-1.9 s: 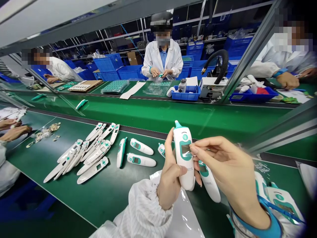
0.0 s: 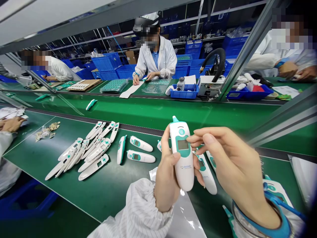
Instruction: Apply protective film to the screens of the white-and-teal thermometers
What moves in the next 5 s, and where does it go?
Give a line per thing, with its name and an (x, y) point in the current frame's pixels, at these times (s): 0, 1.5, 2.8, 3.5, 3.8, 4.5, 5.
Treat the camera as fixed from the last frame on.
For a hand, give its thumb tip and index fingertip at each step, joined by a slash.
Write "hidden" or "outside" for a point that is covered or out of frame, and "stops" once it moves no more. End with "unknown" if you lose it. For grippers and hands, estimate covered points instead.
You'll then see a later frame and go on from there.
white-and-teal thermometer: (182, 154) hidden hidden (192, 166) (193, 163) (192, 170) (172, 117)
small clear protective film: (183, 144) (187, 150) hidden hidden hidden hidden hidden
left hand: (181, 149)/(172, 126) (186, 162)/(172, 127) (182, 159)/(181, 124) (179, 148)/(177, 121) (185, 147)/(181, 124) (183, 140)/(190, 132) (165, 113)/(162, 111)
right hand: (205, 136)/(196, 134) (190, 144)/(197, 133) (209, 136)/(204, 129) (194, 136)/(183, 137) (184, 134)/(184, 138) (178, 121)/(177, 121) (173, 124)/(175, 128)

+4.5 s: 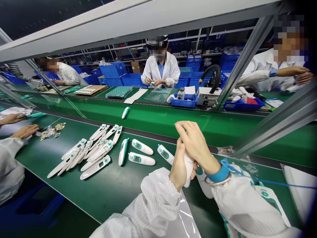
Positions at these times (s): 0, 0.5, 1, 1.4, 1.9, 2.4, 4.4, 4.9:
white-and-teal thermometer: (188, 162) (173, 121) (190, 116) (203, 120) stops
white-and-teal thermometer: (166, 155) (166, 155) (166, 155) (167, 153) (160, 155) (140, 182) (142, 120) (145, 117)
white-and-teal thermometer: hidden hidden hidden hidden (157, 104) (157, 104) (161, 119) (162, 123)
left hand: (182, 142)/(189, 136) (166, 118)/(164, 117) (138, 112)/(135, 111) (167, 133)/(166, 132) (167, 147)/(167, 143) (149, 181)/(148, 177) (160, 121)/(155, 118) (166, 118)/(157, 121)
right hand: (178, 125)/(177, 125) (173, 128)/(175, 133) (193, 118)/(197, 127) (170, 162)/(170, 155) (166, 158)/(162, 159) (174, 167)/(172, 162) (156, 130)/(157, 135) (156, 131)/(157, 136)

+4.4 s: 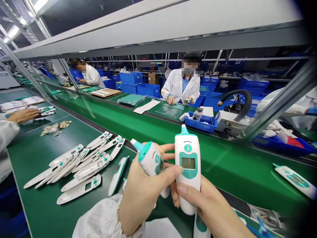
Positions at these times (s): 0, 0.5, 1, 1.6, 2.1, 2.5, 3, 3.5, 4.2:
white-and-teal thermometer: (154, 165) (160, 161) (162, 161) (163, 163) (163, 171) (165, 162) (154, 181) (149, 211) outside
white-and-teal thermometer: (188, 171) (186, 175) (189, 179) (189, 176) (189, 172) (194, 177) (226, 148) (270, 184) (270, 184)
left hand: (181, 165)/(170, 153) (192, 164)/(173, 160) (189, 158)/(173, 158) (189, 164)/(178, 159) (190, 168)/(176, 159) (191, 161)/(180, 157) (171, 171)/(165, 168) unknown
right hand: (173, 182)/(171, 184) (172, 181)/(170, 184) (176, 187)/(173, 197) (202, 171)/(198, 165) (206, 172)/(199, 172) (195, 167)/(192, 142) (223, 149)/(220, 149) (211, 172)/(210, 164) outside

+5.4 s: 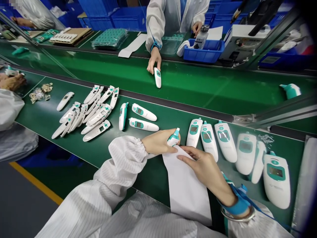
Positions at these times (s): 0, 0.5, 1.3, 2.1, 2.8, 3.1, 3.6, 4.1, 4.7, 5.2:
white-and-teal thermometer: (173, 139) (176, 142) (177, 142) (176, 143) (162, 149) (169, 156) (170, 158) (173, 152) (174, 147) (174, 145)
glossy white film backing sheet: (186, 184) (188, 185) (191, 184) (192, 184) (196, 183) (201, 190) (208, 198) (218, 206) (213, 200) (210, 199)
left hand: (178, 152)/(179, 144) (182, 153)/(181, 146) (187, 153)/(185, 144) (186, 152)/(183, 142) (177, 148)/(169, 143) (186, 155)/(176, 146) (186, 158)/(177, 149) (191, 149)/(180, 141) (191, 144)/(179, 137) (191, 144)/(180, 137)
right hand: (179, 155)/(178, 149) (182, 157)/(181, 154) (187, 156)/(186, 156) (189, 156)/(188, 157) (193, 157)/(194, 154) (194, 161)/(197, 149) (196, 162)/(199, 144) (199, 159)/(199, 151) (197, 156)/(194, 152) (197, 154)/(196, 155)

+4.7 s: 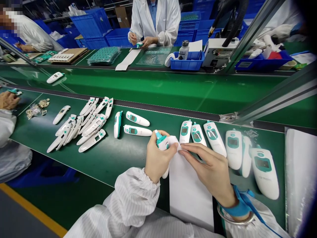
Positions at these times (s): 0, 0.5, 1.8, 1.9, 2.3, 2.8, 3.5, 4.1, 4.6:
white-and-teal thermometer: (163, 147) (163, 146) (163, 144) (162, 144) (144, 147) (160, 149) (161, 147) (161, 147) (162, 144)
glossy white film backing sheet: (189, 185) (187, 185) (186, 184) (185, 184) (180, 188) stops
small clear protective film: hidden hidden (176, 150) (177, 153) (179, 152) (164, 142) (164, 140) stops
left hand: (178, 143)/(168, 138) (178, 143)/(168, 137) (177, 141)/(168, 133) (176, 138)/(167, 132) (143, 114)/(154, 122) (150, 110)/(166, 116) (150, 107)/(165, 114) stops
right hand: (184, 153)/(181, 149) (184, 152)/(182, 152) (182, 155)/(179, 157) (184, 154)/(184, 156) (183, 145)/(187, 141) (167, 139)/(173, 134) stops

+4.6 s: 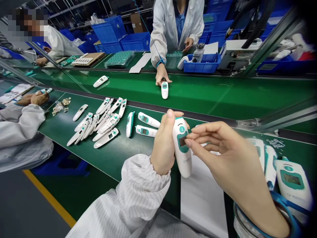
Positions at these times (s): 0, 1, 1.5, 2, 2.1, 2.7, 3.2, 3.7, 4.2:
white-and-teal thermometer: (182, 147) (200, 133) (232, 83) (275, 94) stops
white-and-teal thermometer: (164, 89) (164, 89) (164, 89) (197, 80) (196, 78) (219, 97) stops
glossy white film backing sheet: (202, 194) (202, 194) (196, 156) (190, 166) (189, 169) (198, 200) stops
left hand: (169, 108)/(184, 115) (178, 105)/(187, 109) (188, 159)/(179, 147) unknown
right hand: (187, 140)/(193, 136) (189, 129)/(185, 120) (222, 90)/(228, 88) (187, 88)/(191, 84) (184, 95)/(185, 92) (185, 164)/(185, 160) (184, 163)/(185, 159) (183, 163)/(189, 164) (190, 166)/(184, 166)

